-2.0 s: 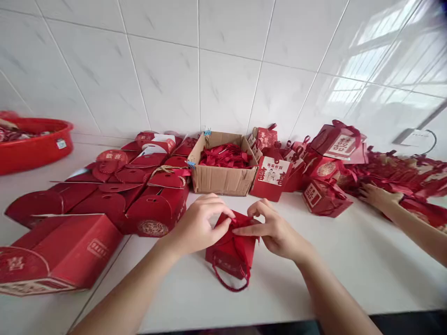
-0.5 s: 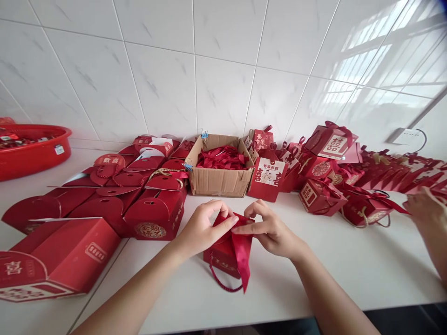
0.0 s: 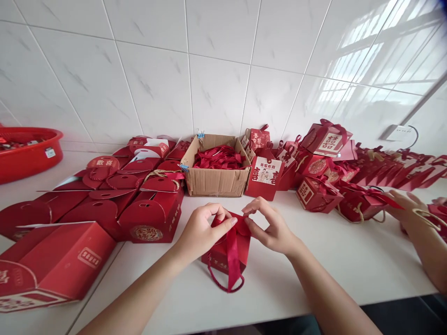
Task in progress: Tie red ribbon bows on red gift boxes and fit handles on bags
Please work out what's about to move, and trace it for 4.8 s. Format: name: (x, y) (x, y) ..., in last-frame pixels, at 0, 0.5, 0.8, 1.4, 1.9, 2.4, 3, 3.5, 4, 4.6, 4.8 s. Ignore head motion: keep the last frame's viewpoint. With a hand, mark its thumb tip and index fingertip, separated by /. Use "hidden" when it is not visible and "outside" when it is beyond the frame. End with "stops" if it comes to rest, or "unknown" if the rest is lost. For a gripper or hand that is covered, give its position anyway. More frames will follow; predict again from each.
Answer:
red gift box with red cord handle: (226, 248) (227, 249) (227, 249) (226, 243) (223, 242) (221, 240) (224, 239) (227, 240) (228, 240) (230, 244) (231, 246)
red satin ribbon: (232, 233) (231, 231) (231, 229) (235, 218) (226, 222) (231, 219) (230, 226) (231, 226) (235, 224) (237, 233) (238, 234)
left hand: (235, 218)/(216, 226) (233, 221)/(210, 225) (231, 222)/(208, 227) (225, 216)/(202, 223) (232, 222)/(219, 228) (232, 222)/(219, 230) (231, 222)/(210, 228) (230, 222)/(211, 227) (231, 222)/(213, 224) (236, 227)/(216, 226) (239, 233)/(219, 228)
right hand: (251, 221)/(244, 216) (255, 221)/(248, 215) (258, 221)/(251, 215) (259, 213)/(254, 213) (226, 255)/(219, 234) (224, 248)/(220, 249) (230, 275)/(225, 280) (246, 216)/(259, 234) (261, 226)/(279, 239) (258, 196)/(255, 199) (270, 190)/(254, 203)

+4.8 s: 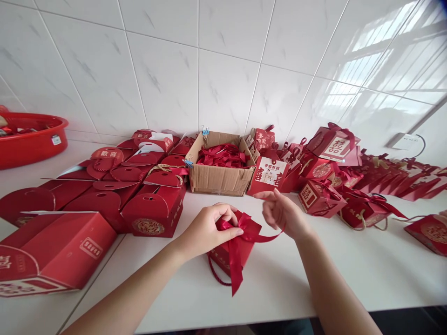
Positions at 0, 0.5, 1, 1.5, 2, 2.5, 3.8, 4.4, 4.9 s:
red satin ribbon: (241, 233) (239, 231) (238, 228) (238, 228) (237, 233) (239, 226) (235, 227) (232, 229) (237, 229)
left hand: (241, 231)/(222, 225) (241, 223)/(227, 233) (227, 220)/(223, 229) (228, 220)/(223, 227) (235, 223)/(221, 227) (233, 220)/(217, 225) (240, 214)/(229, 225) (215, 190)/(220, 214) (239, 228)/(232, 228)
right hand: (274, 191)/(258, 203) (249, 212)/(239, 211) (247, 218)/(248, 217) (255, 223)/(238, 227) (252, 226)/(232, 232) (257, 223)/(241, 218) (249, 219)/(241, 215) (257, 250)/(244, 201) (248, 217)/(245, 215)

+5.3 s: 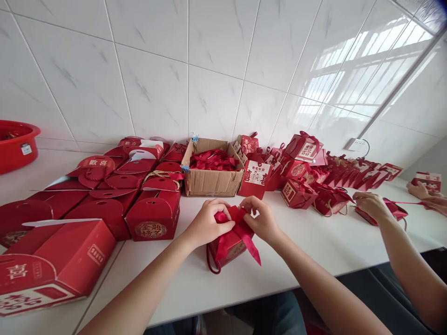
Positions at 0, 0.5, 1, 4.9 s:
red gift box with red cord handle: (228, 240) (228, 239) (229, 241) (301, 195)
right hand: (247, 215)/(242, 209) (250, 213)/(241, 211) (245, 218)/(239, 208) (183, 182)/(176, 188)

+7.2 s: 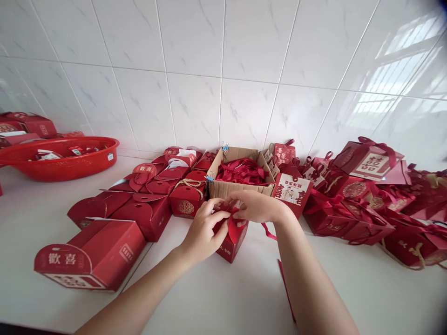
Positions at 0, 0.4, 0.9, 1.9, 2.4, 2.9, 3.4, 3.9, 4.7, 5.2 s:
small red gift box with gold emblem: (230, 236) (228, 237) (224, 235) (224, 236) (226, 240) (224, 239) (224, 235) (214, 231) (205, 233) (203, 234)
red satin ribbon: (267, 230) (267, 233) (257, 240) (239, 242) (242, 241) (237, 230) (209, 205) (197, 203) (211, 211) (210, 215)
left hand: (225, 220)/(232, 219) (221, 212)/(226, 212) (215, 205)/(217, 204) (206, 203)/(208, 199) (210, 202)/(207, 206) (201, 188)/(197, 201) (155, 112)/(161, 126) (166, 132)/(159, 118) (180, 157)/(182, 153) (186, 145)/(192, 143)
right hand: (237, 216)/(224, 212) (233, 212)/(224, 212) (234, 194)/(232, 191) (221, 200)/(225, 197) unknown

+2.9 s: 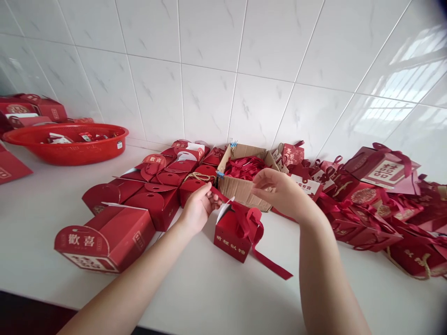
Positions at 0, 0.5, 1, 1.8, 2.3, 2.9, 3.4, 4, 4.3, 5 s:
small red gift box with gold emblem: (237, 234) (235, 230) (226, 225) (226, 225) (225, 226) (226, 227) (243, 241) (243, 241) (243, 241) (260, 225)
red satin ribbon: (248, 226) (226, 199) (215, 196) (229, 205) (230, 208) (232, 208) (237, 183) (254, 180) (259, 169) (260, 196)
left hand: (214, 182)/(209, 194) (184, 102)/(188, 116) (195, 122)/(190, 107) (202, 149)/(203, 145) (214, 137)/(218, 135) (222, 131)/(228, 129) (256, 140)/(258, 128) (269, 149)/(271, 143) (271, 132)/(270, 141) (254, 134)/(252, 140)
right hand: (255, 193)/(255, 189) (258, 229)/(264, 226) (252, 220)/(255, 215) (273, 166)/(280, 164) (280, 166)/(283, 158) (302, 152)/(295, 159) (257, 169)/(254, 177) (265, 160)/(260, 168) (275, 155)/(269, 166) (299, 151)/(294, 161)

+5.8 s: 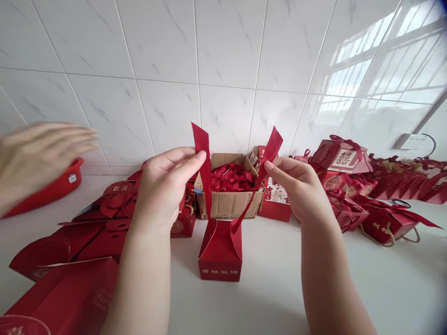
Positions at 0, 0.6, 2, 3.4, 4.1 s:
red satin ribbon: (222, 221) (228, 221) (232, 184) (232, 189) (231, 238)
left hand: (207, 153)/(207, 157) (210, 153)/(203, 150) (241, 189)/(243, 180) (214, 195)/(218, 193) (121, 275)/(134, 277)
right hand: (266, 164)/(264, 176) (265, 161)/(264, 174) (245, 171)/(238, 175) (250, 183)/(246, 195) (304, 231)/(302, 233)

